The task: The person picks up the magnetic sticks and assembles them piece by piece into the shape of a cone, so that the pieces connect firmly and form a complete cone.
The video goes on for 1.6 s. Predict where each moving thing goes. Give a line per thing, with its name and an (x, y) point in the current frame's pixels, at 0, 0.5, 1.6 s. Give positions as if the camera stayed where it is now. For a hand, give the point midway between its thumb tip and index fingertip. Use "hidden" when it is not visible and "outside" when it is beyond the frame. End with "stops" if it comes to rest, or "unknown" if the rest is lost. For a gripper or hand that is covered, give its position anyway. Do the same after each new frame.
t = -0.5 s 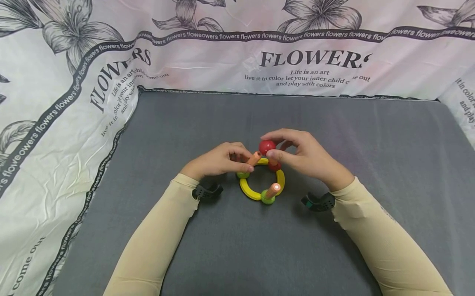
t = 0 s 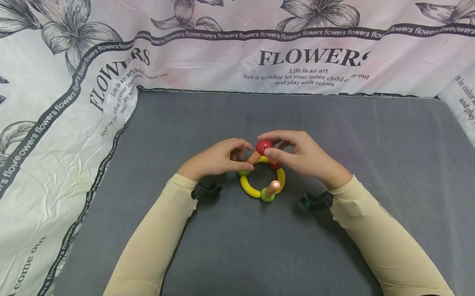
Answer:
orange magnetic stick: (272, 188) (272, 187) (268, 178)
left hand: (256, 160) (273, 189) (272, 174)

